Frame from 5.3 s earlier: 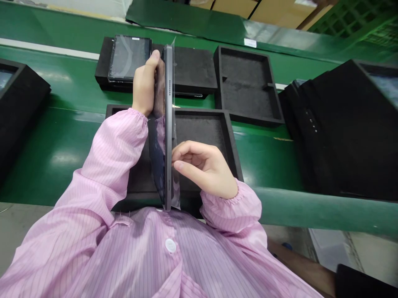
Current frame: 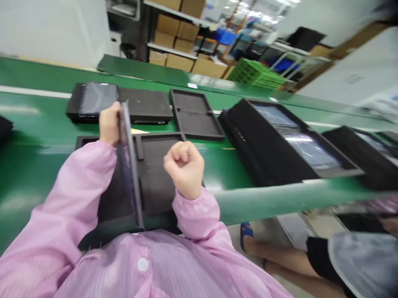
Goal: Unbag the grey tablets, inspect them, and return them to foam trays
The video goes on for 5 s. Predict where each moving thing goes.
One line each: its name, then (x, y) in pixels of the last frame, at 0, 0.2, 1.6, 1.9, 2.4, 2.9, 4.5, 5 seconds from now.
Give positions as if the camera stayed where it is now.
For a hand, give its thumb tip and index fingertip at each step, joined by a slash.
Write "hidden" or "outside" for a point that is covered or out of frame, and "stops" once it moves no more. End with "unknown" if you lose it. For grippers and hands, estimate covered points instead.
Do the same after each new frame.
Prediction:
grey tablet: (130, 164) (133, 165) (116, 157) (125, 157) (126, 168) (133, 149) (137, 186) (126, 173)
left hand: (123, 99)/(124, 121) (119, 98)/(122, 123) (98, 91)/(103, 114) (95, 83)/(108, 112) (103, 93)/(116, 120) unknown
right hand: (165, 159)/(184, 163) (160, 160)/(182, 166) (169, 152)/(168, 157) (136, 173)/(140, 161) (130, 177)/(125, 166) (131, 179)/(121, 156) (140, 201)/(143, 179) (136, 232)/(117, 191)

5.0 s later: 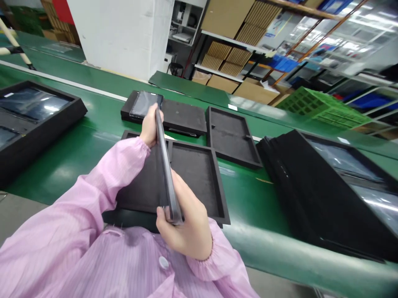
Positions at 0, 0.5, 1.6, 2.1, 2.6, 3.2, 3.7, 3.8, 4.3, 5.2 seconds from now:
grey tablet: (165, 164) (159, 149) (165, 151) (165, 150) (170, 149) (172, 148) (172, 148) (170, 146) (172, 143) (175, 145)
clear plastic back film: hidden hidden (171, 150) (172, 150) (178, 147) (180, 145) (180, 145) (178, 143) (181, 142) (184, 144)
left hand: (152, 96)/(159, 120) (159, 86)/(164, 113) (173, 114)/(178, 110) (169, 129)/(177, 109) (174, 131)/(181, 109) (176, 133)/(183, 112) (175, 134)/(182, 110) (174, 131)/(179, 107) (172, 129)/(170, 106) (175, 130)/(175, 109)
right hand: (164, 212)/(165, 170) (160, 180)/(156, 164) (170, 176)/(172, 182) (170, 177)/(173, 182) (169, 174)/(175, 175) (177, 164)/(180, 176) (173, 174)/(180, 176) (175, 170)/(182, 176) (180, 171)/(179, 168) (182, 173)/(182, 173)

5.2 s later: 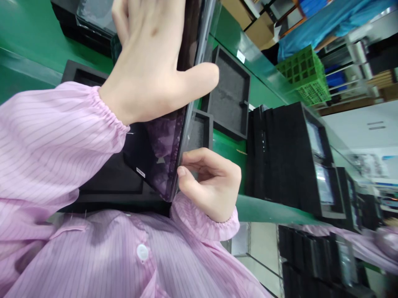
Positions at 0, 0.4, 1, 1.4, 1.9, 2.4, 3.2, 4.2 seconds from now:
grey tablet: (171, 112) (171, 111) (174, 112) (163, 147) (165, 170) (159, 175) (150, 108) (141, 109)
clear plastic back film: (192, 112) (192, 111) (193, 112) (174, 150) (176, 171) (169, 176) (150, 105) outside
left hand: (176, 72)/outside (181, 73)/outside (205, 83)/outside (235, 110)/(235, 25) unknown
right hand: (178, 167)/(179, 170) (176, 168)/(178, 170) (173, 166)/(175, 176) (148, 196)/(154, 198) (145, 209)/(147, 208) (141, 218)/(147, 213) (177, 134)/(180, 126) (75, 215)/(81, 219)

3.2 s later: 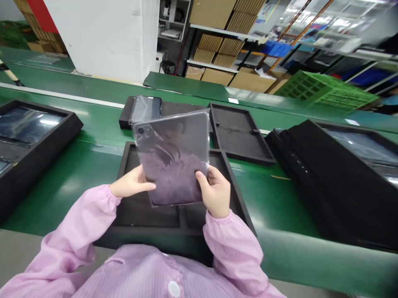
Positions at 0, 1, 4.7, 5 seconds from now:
clear plastic back film: (174, 157) (111, 183) hidden hidden
left hand: (155, 185)/(160, 165) (157, 182)/(157, 170) (139, 164)/(136, 158) (139, 166)/(136, 161)
right hand: (194, 171)/(195, 166) (146, 222)/(148, 226) unknown

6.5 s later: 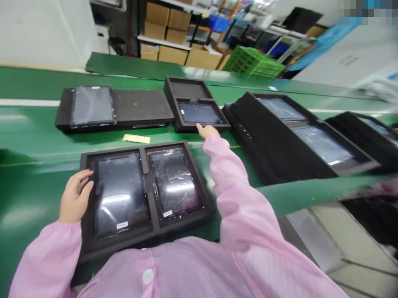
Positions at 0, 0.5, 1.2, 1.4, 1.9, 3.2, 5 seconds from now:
black foam tray: (195, 104) (184, 111) stops
clear screen film with label: (121, 192) (123, 190) (131, 224) (139, 243) (117, 194) (119, 181) (119, 181)
left hand: (94, 180)/(93, 173) (111, 254)/(111, 232) (111, 239)/(114, 229) (112, 241)/(114, 229) (102, 240)/(106, 232) (175, 252)/(177, 248) (125, 232)/(140, 210)
right hand: (196, 127)/(198, 132) (134, 157)/(134, 158) (154, 262)/(157, 271) (181, 257)/(189, 254) (133, 178)/(136, 179) (174, 249)/(179, 246) (185, 164)/(187, 165)

